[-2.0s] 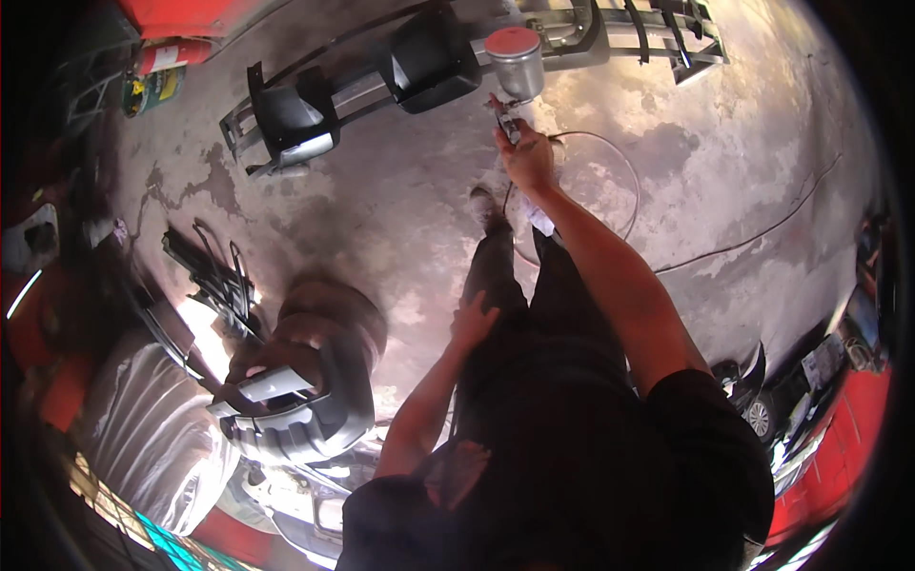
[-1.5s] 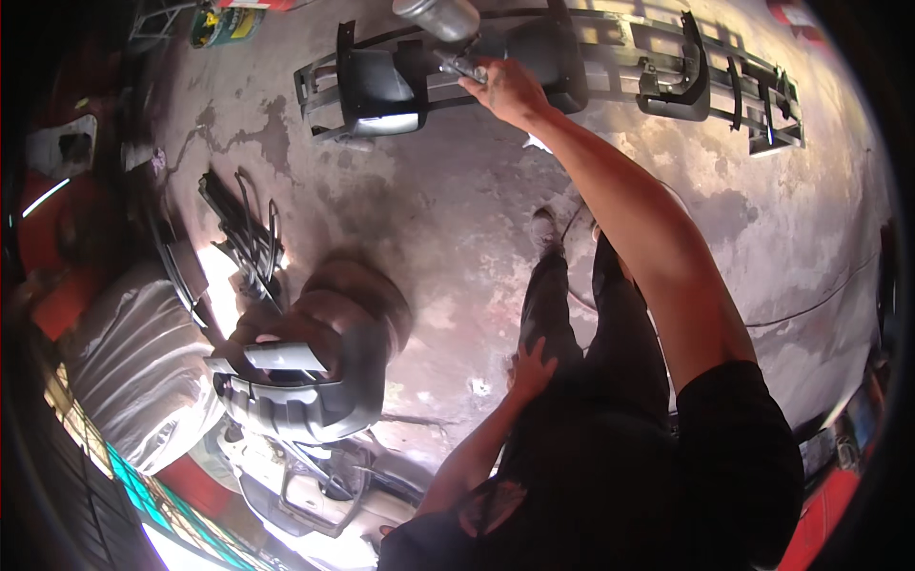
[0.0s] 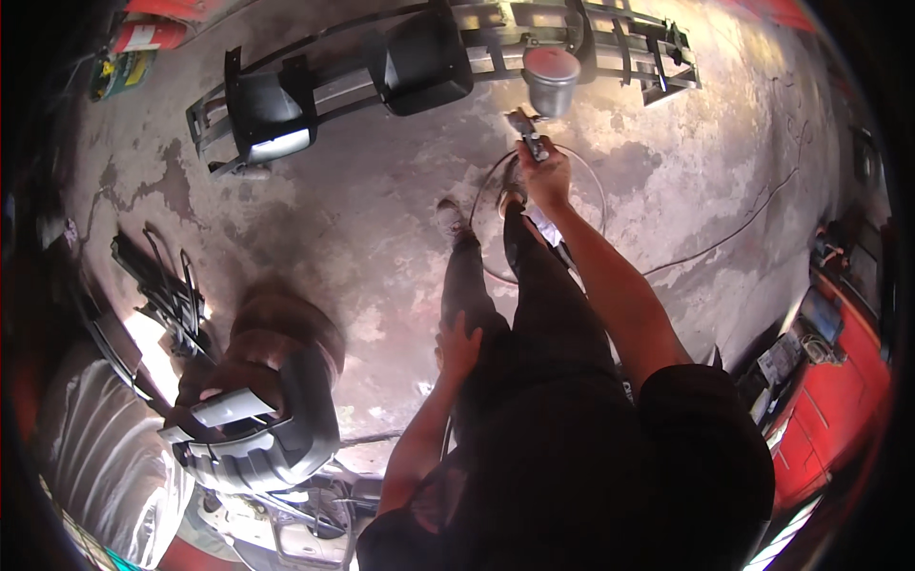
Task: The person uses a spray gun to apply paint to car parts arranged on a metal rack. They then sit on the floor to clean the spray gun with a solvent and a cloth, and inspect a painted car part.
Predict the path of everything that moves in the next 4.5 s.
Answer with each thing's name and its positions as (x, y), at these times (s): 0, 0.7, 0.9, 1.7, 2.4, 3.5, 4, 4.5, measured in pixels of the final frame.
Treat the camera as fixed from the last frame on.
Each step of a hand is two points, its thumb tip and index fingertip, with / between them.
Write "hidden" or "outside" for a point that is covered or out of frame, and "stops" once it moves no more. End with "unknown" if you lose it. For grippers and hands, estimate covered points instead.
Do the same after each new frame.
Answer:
metal spray gun with paint cup: (542, 110) (627, 128) (622, 132) (667, 72) (693, 69) (653, 29) (661, 38) (673, 95)
round spray gun cup lid: (550, 63) (652, 89) (644, 90) (671, 33) (692, 32) outside (648, 6) (654, 71)
left hand: (481, 331)/(460, 312) (467, 329)/(448, 307) (471, 327)/(452, 306) (544, 318)/(521, 312) (595, 290)/(577, 280) (691, 308)/(670, 313) (696, 266)/(682, 265) (686, 288)/(675, 284)
right hand: (519, 143)/(528, 148) (595, 144)/(605, 151) (592, 154)/(604, 157) (658, 100)/(659, 101) (690, 104)/(685, 96) (669, 52)/(654, 45) (672, 63)/(663, 58) (676, 122)/(679, 120)

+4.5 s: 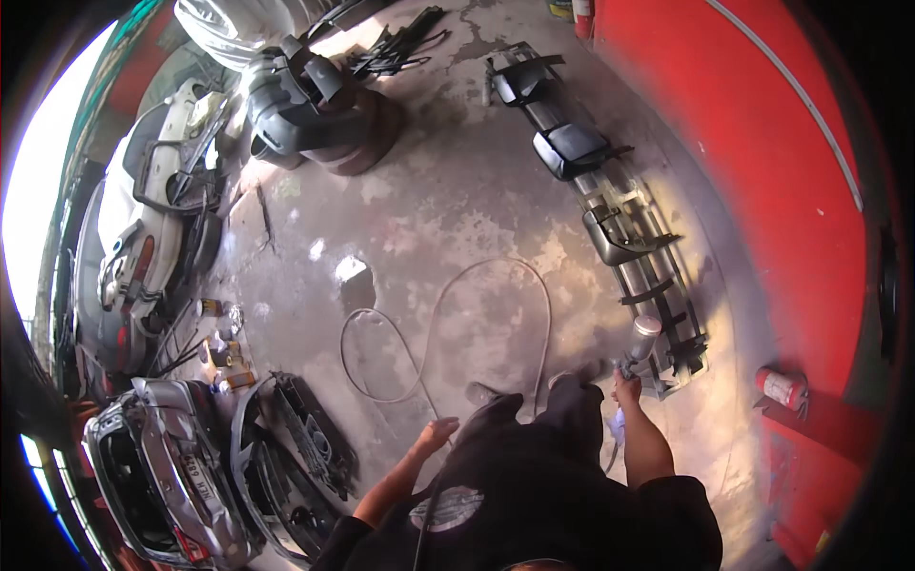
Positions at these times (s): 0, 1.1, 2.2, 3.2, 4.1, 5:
metal spray gun with paint cup: (638, 354) (336, 233) (263, 227) (200, 284) (223, 311) (221, 294)
round spray gun cup lid: (648, 324) (337, 209) (263, 208) (207, 291) (212, 321) (230, 319)
left hand: (458, 426)/(458, 417) (318, 399)/(324, 401) (241, 354)/(246, 351) (193, 340)/(194, 341) (210, 320)/(204, 321) (228, 319)/(222, 319)
right hand: (615, 365)/(619, 376) (332, 258)/(344, 259) (270, 245)/(272, 243) (199, 273)/(199, 279) (226, 298)/(223, 305) (226, 289)/(222, 291)

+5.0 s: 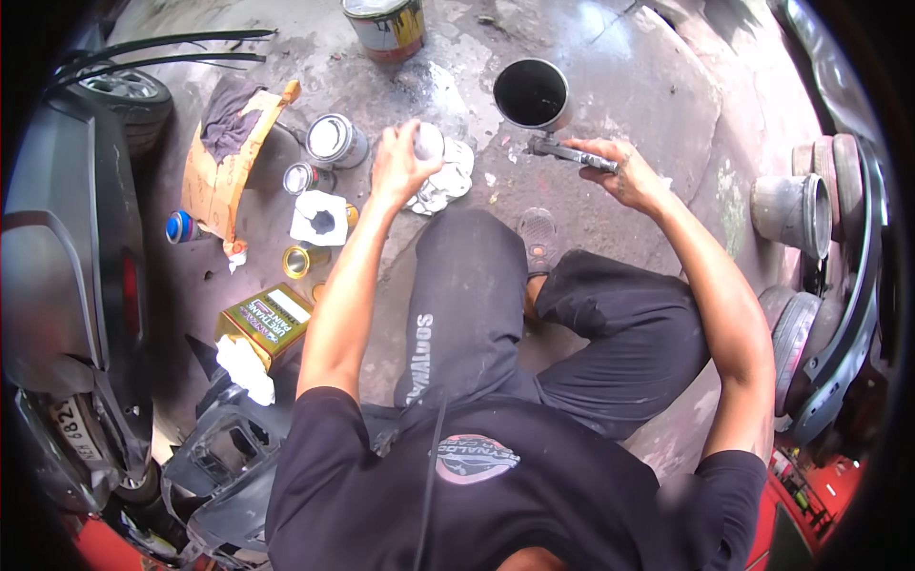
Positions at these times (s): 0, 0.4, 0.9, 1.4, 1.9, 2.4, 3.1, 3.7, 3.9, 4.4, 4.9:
metal spray gun with paint cup: (546, 127) (530, 128) (506, 142) (462, 164) (464, 164) (419, 191) (413, 208) (410, 214) stops
round spray gun cup lid: (426, 141) (427, 166) stops
gold rectangular paint thinner can: (267, 323) (267, 323) (267, 323) (270, 327) (272, 324) (290, 353) (343, 308) (342, 326) (340, 332) (330, 326) (317, 334)
white wiping cloth: (244, 367) (244, 367) (244, 367) (239, 348) (240, 345) (259, 371) (337, 290) (354, 269) (354, 270) (353, 266) (344, 268)
left hand: (439, 161)/(415, 122) (425, 190)/(406, 160) (256, 348)/(212, 360) (268, 331)/(228, 337) (269, 337)/(231, 329) (286, 395)/(251, 336) (320, 333)/(349, 266) (325, 325)/(355, 265) (326, 322)/(353, 264) (316, 319)/(347, 264) (310, 322)/(336, 268)
right hand: (584, 175)/(566, 143) (567, 173)/(546, 143) (550, 178)/(522, 151) (521, 189)/(490, 167) (521, 190)/(490, 169) (480, 209)/(449, 194) (479, 221)/(445, 207) (475, 216)/(444, 206) (472, 216)/(440, 206) (457, 213)/(428, 199) (453, 212)/(428, 195)

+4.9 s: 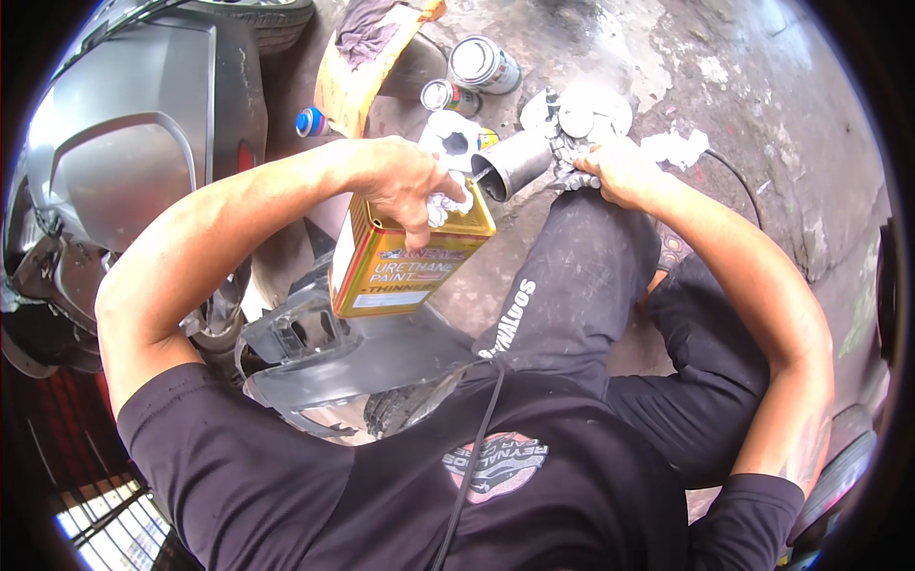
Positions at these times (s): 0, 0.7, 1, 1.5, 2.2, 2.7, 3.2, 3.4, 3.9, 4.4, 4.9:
metal spray gun with paint cup: (540, 160) (531, 161) (533, 164) (576, 110) (690, 94) (662, 94) (682, 73) (672, 71) (670, 93) (663, 98) (666, 118)
round spray gun cup lid: (578, 111) (578, 111) (578, 111) (578, 111) (578, 111) (575, 116) (574, 114) (556, 91) (620, 28) (621, 45) (645, 64)
gold rectangular paint thinner can: (409, 254) (417, 238) (382, 266) (380, 258) (371, 230) stops
white wiping cloth: (448, 198) (391, 259) (349, 294) (330, 264) (338, 258) stops
left hand: (402, 242)/(450, 195) (387, 272)/(435, 218) (370, 326)/(372, 259) (372, 275)/(335, 244) (373, 223)/(339, 210) (589, 133)/(574, 103) (578, 133)/(571, 98) (571, 104)/(552, 78) (639, 74)/(619, 6) (625, 82)/(613, 25) (561, 117)/(535, 73)
right hand: (593, 171)/(570, 144) (594, 188)/(561, 167) (592, 185)/(558, 165) (630, 158)/(601, 125) (704, 174)/(695, 129) (689, 167)/(681, 124) (700, 151)/(700, 113) (696, 151)/(692, 111) (697, 167)/(685, 128) (691, 171)/(680, 132) (691, 180)/(683, 145)

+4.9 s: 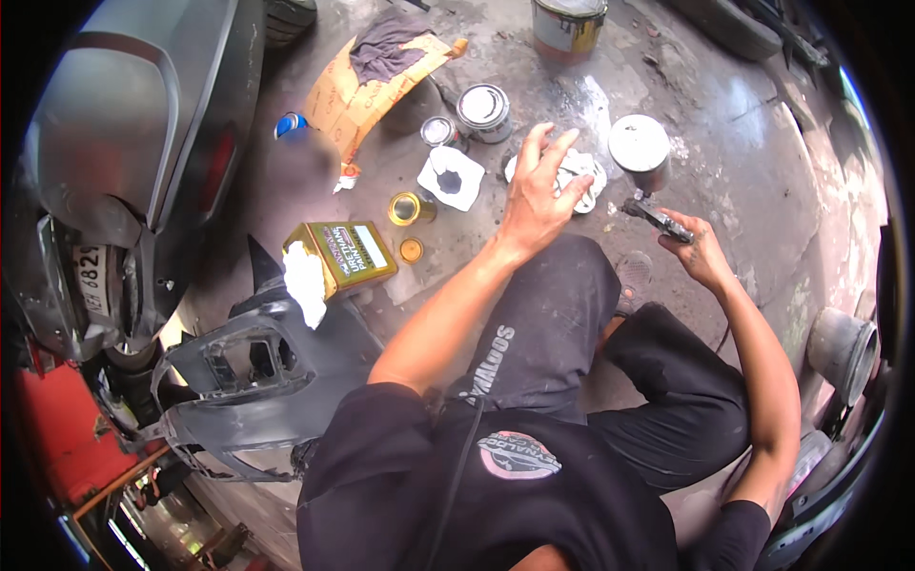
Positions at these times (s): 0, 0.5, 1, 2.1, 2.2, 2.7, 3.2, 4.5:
metal spray gun with paint cup: (646, 188) (674, 185) (635, 175) (627, 200) (630, 199) (652, 183) (645, 185) (658, 160)
round spray gun cup lid: (639, 143) (684, 132) (627, 129) hidden hidden hidden hidden hidden
white wiping cloth: (305, 281) (300, 279) (306, 246) (650, 167) (653, 163) (694, 143) (696, 136) (721, 105)
left hand: (582, 178)/(568, 136) (303, 244)/(278, 231) (290, 242)/(286, 230) (643, 177)/(635, 137) (644, 174)/(637, 134) (672, 162)/(676, 119) (685, 162)/(691, 124) (706, 115)/(693, 97)
right hand: (661, 240)/(656, 211) (682, 235)/(680, 216) (651, 236)/(646, 206) (645, 253)/(639, 223) (644, 253)/(637, 222) (646, 234)/(642, 195) (651, 231)/(651, 197) (675, 227)/(663, 189)

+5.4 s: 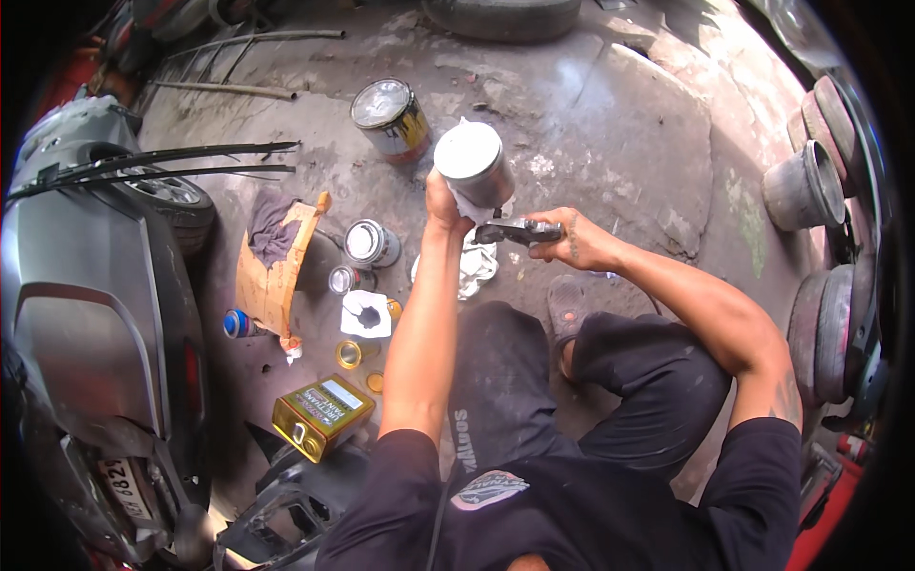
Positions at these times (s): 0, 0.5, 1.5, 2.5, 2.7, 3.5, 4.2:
metal spray gun with paint cup: (492, 200) (503, 203) (508, 185) (535, 176) (540, 160) (525, 219) (544, 221)
round spray gun cup lid: (467, 150) (469, 151) (471, 154) (522, 126) (549, 95) hidden hidden
white wiping cloth: (470, 207) (467, 143) (499, 213) (511, 208) (487, 215) (505, 168) (530, 157)
left hand: (445, 149)/(474, 140) (482, 160)/(475, 133) (443, 157)/(465, 142) (500, 192)/(504, 202) (472, 192)/(487, 190) (521, 186)/(502, 146) (532, 188)/(523, 149)
right hand: (533, 255)/(518, 231) (537, 255)/(525, 231) (550, 242)/(530, 217) (567, 230)/(547, 199) (575, 233)/(557, 210) (559, 259)/(540, 234) (560, 256)/(537, 227)

